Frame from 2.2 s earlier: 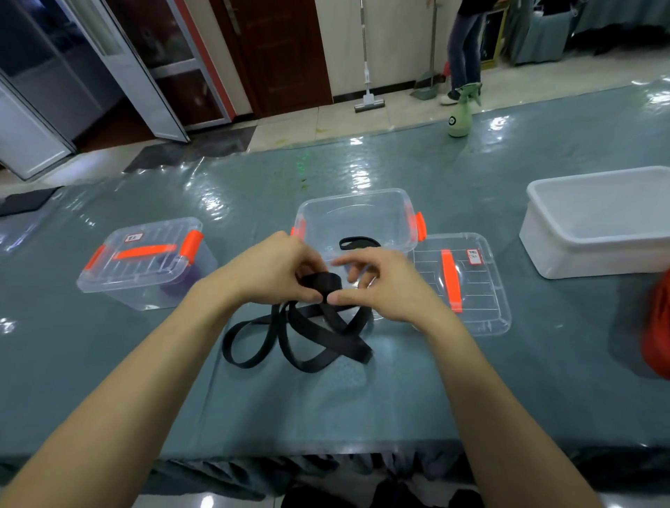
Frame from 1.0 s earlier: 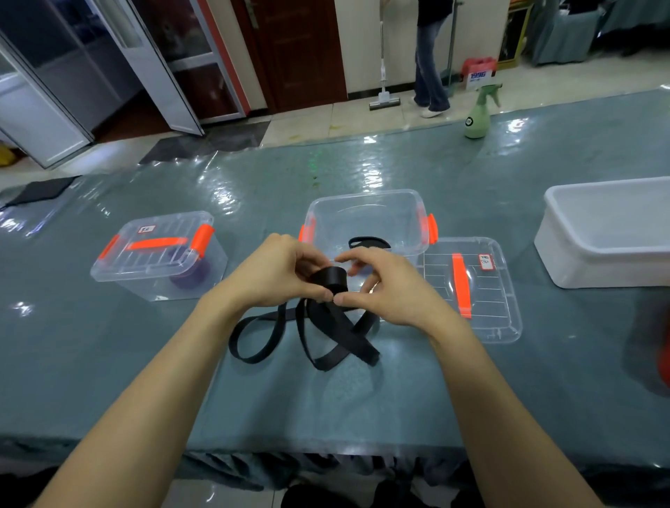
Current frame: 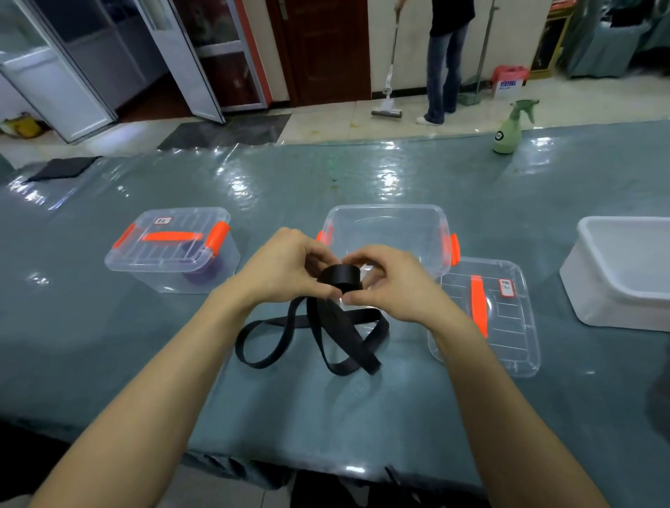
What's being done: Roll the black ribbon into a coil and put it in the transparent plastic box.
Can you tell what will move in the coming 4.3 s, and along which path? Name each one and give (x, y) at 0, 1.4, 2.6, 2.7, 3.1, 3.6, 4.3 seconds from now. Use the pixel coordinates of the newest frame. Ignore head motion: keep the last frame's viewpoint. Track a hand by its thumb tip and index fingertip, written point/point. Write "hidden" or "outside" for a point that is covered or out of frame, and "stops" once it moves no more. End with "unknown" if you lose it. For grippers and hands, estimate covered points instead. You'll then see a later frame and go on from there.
black ribbon: (335, 293) (355, 167) (323, 184) (327, 177) (317, 190) (300, 168) (257, 153)
left hand: (339, 294)/(342, 273) (346, 174)/(351, 161) (317, 191)/(323, 176) (316, 187)/(323, 169) (310, 198)/(316, 181) (287, 184)/(296, 160) (243, 168)/(248, 145)
right hand: (344, 301)/(345, 267) (357, 174)/(361, 170) (329, 193)/(333, 184) (332, 183)/(339, 177) (317, 198)/(325, 185) (303, 170)/(315, 165) (267, 157)/(271, 145)

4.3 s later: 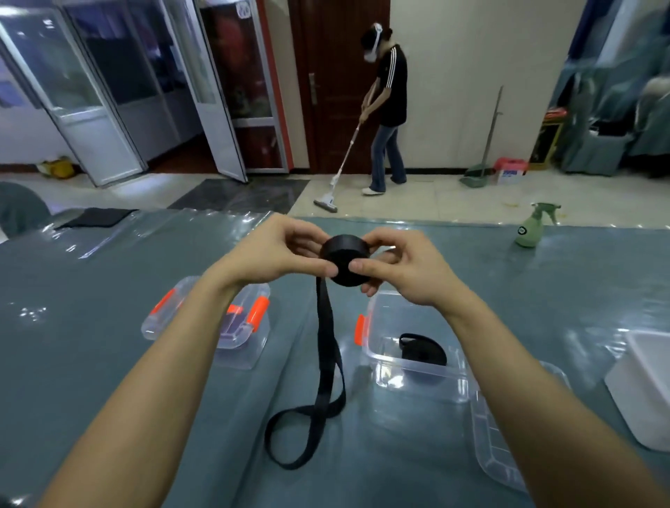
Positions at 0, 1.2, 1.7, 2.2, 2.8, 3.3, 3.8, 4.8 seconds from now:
black ribbon: (343, 260) (332, 284) (342, 274) (370, 282) (360, 293) (353, 276) (353, 276) (344, 287)
left hand: (330, 274)/(334, 250) (327, 300)/(330, 277) (334, 285)/(335, 264) (356, 288)/(360, 265) (346, 315)/(356, 288) (340, 294)/(345, 271) (335, 296)/(342, 270) (328, 300)/(334, 275)
right hand: (354, 265)/(356, 253) (335, 296)/(340, 280) (349, 286)/(353, 267) (380, 290)/(379, 288) (368, 304)/(375, 290) (362, 287)/(365, 270) (355, 290)/(368, 274) (347, 297)/(352, 281)

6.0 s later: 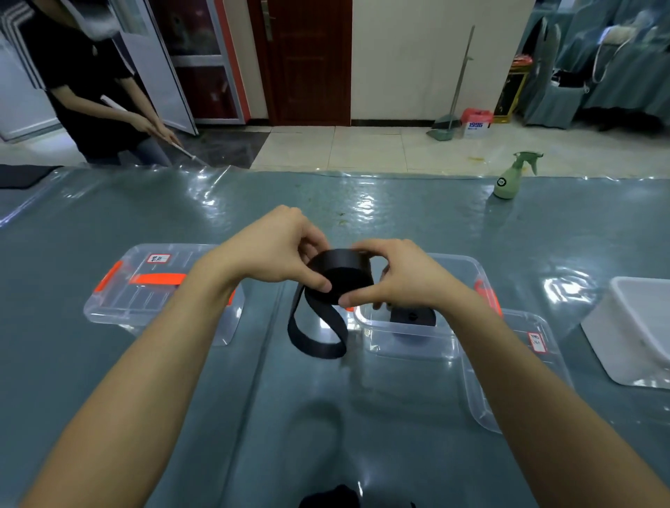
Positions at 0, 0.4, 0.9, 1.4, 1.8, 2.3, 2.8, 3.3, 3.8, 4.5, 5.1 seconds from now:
black ribbon: (339, 275) (348, 267) (351, 279) (353, 291) (366, 258) (374, 265) (348, 325) (376, 296) (426, 274) (411, 313) (413, 316)
left hand: (326, 288)/(329, 268) (326, 291)/(335, 258) (339, 293)/(337, 272) (321, 311)/(328, 289) (347, 295)/(351, 271) (355, 282)/(355, 268) (340, 321)/(338, 303) (364, 282)/(366, 263) (415, 269)/(417, 250) (407, 308)/(393, 303) (402, 308)/(389, 300)
right hand: (340, 300)/(341, 264) (353, 283)/(353, 267) (354, 306)/(352, 275) (356, 307)/(358, 287) (364, 271)/(363, 259) (372, 274)/(368, 271) (357, 346)/(354, 314) (386, 304)/(382, 292) (414, 298)/(436, 258) (408, 333)/(427, 304) (511, 317)/(501, 305)

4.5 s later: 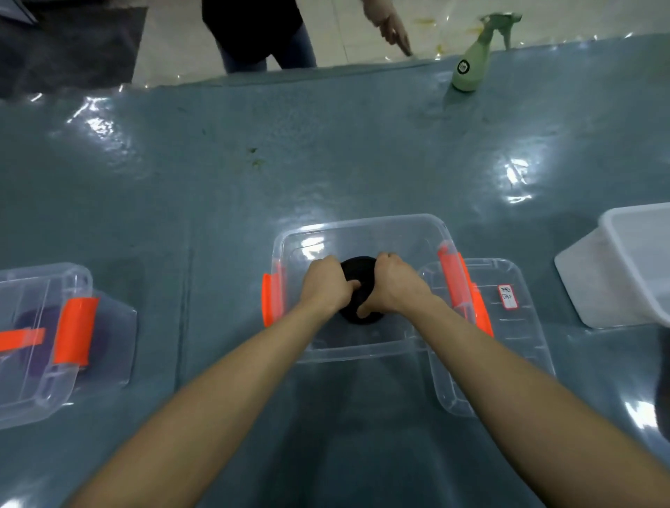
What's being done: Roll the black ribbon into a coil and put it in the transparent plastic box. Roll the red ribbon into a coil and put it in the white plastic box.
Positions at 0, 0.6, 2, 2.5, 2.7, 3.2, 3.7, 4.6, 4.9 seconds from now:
transparent lid with orange handle: (494, 327) (494, 327) (411, 307) (362, 279) (365, 278) (372, 284) (391, 292) stops
left hand: (356, 282)/(338, 276) (349, 284)/(332, 275) (320, 310)/(286, 271) (287, 284)/(278, 270) (282, 287)/(257, 289) (281, 299)/(277, 295) (392, 333)/(346, 285) outside outside
right hand: (360, 318)/(380, 271) (488, 305)/(475, 289) (481, 287)/(521, 249) (443, 276)/(443, 247) (439, 274)/(460, 254) (454, 282)/(455, 245) (489, 332)/(484, 309) outside outside

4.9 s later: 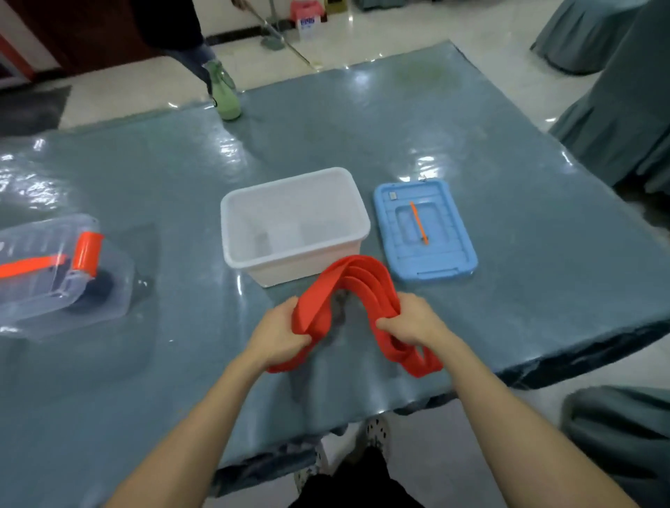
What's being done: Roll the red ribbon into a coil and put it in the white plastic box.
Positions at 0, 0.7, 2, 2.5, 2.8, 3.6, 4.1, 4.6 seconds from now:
red ribbon: (354, 288) (265, 320) outside outside outside (257, 24) outside (288, 92)
left hand: (308, 342)/(307, 320) (288, 300)/(287, 278) outside outside outside (263, 61)/(259, 23) (272, 12)/outside (282, 135)/(288, 99)
right hand: (380, 326)/(384, 317) (306, 267)/(295, 232) outside outside outside (277, 86)/(275, 48) outside (302, 139)/(291, 83)

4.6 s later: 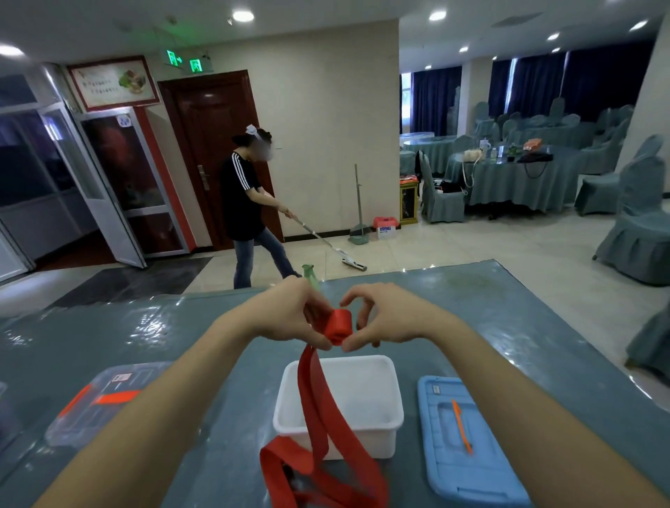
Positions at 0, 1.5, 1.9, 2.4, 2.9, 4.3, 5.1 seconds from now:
red ribbon: (336, 327) (327, 323) (325, 303) (310, 261) (312, 314) (326, 319) (318, 346)
left hand: (332, 343)/(340, 320) (339, 346)/(336, 305) (327, 328)/(325, 286) (306, 280)/(303, 251) (313, 336)/(314, 303) (327, 338)/(318, 319) (313, 367)/(312, 338)
right hand: (343, 348)/(343, 313) (333, 346)/(332, 314) (331, 322)/(330, 292) (312, 287)/(314, 258) (307, 339)/(315, 313) (324, 338)/(328, 314) (316, 370)/(321, 339)

